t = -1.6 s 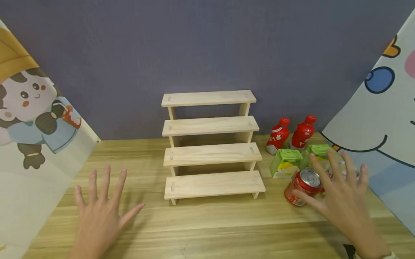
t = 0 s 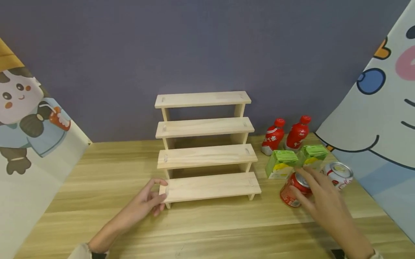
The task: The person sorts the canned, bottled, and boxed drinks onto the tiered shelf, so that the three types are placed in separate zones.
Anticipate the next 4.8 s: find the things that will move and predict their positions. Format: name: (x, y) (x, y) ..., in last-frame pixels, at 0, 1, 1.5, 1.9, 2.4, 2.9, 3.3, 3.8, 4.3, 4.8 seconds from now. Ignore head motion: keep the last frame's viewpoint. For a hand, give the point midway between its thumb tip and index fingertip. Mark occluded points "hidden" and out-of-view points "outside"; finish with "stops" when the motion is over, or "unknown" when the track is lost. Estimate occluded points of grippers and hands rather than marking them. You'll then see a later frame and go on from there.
red soda can: (295, 189) (294, 189) (293, 190) (291, 189) (290, 186) (292, 182) (287, 177) (277, 167) (269, 156) (256, 142)
right hand: (296, 181) (296, 185) (294, 187) (290, 186) (287, 183) (292, 180) (288, 176) (276, 166) (269, 154) (257, 141)

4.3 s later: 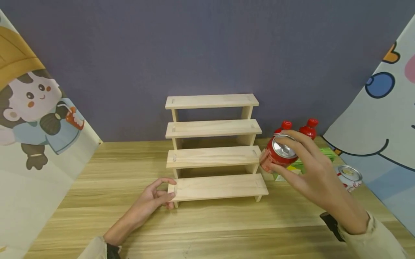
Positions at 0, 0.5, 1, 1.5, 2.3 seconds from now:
red soda can: (278, 155) (266, 141) (251, 126) (230, 109) (191, 84)
right hand: (278, 154) (266, 141) (249, 125) (225, 106) (182, 72)

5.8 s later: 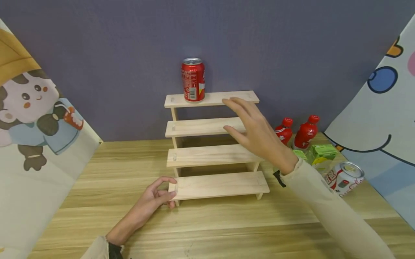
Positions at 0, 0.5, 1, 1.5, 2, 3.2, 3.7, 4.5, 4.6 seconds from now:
right hand: (226, 114) (240, 134) (256, 153) (278, 171) (306, 169) (346, 172) (343, 174) (342, 172) (341, 171)

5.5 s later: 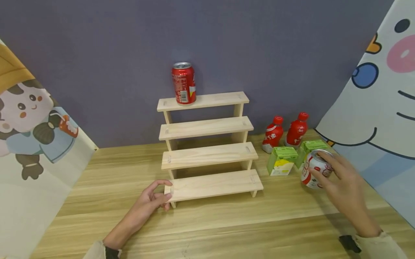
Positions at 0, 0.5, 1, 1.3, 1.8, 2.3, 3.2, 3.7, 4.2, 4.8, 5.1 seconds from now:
white Coca-Cola can: (316, 170) (312, 162) (307, 152) (303, 147) (294, 133) (274, 122) (244, 98) (226, 88) (217, 81) stops
right hand: (319, 164) (314, 159) (306, 148) (303, 143) (296, 131) (277, 117) (244, 90) (223, 76) (212, 66) (214, 67) (214, 70)

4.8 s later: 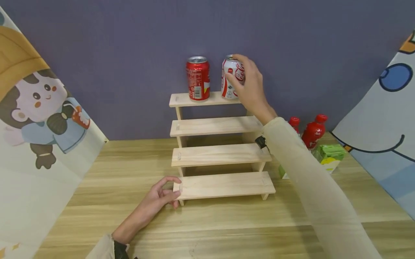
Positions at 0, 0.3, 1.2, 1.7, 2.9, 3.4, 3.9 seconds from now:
right hand: (231, 62) (231, 66) (248, 81) (260, 95) (274, 136) (278, 147) (285, 152)

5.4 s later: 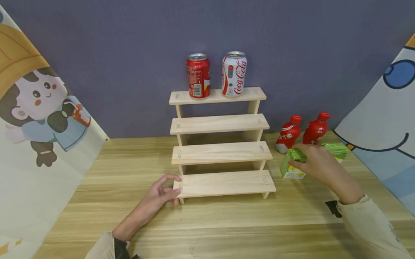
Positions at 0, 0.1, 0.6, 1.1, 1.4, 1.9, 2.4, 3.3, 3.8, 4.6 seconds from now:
green and yellow juice box: (293, 164) (293, 164) (293, 164) (292, 162) (291, 158) (291, 154) (292, 146) (269, 123) (245, 113) (206, 106)
right hand: (293, 157) (293, 157) (296, 159) (294, 156) (293, 151) (294, 148) (294, 142) (272, 118) (245, 104) (203, 97)

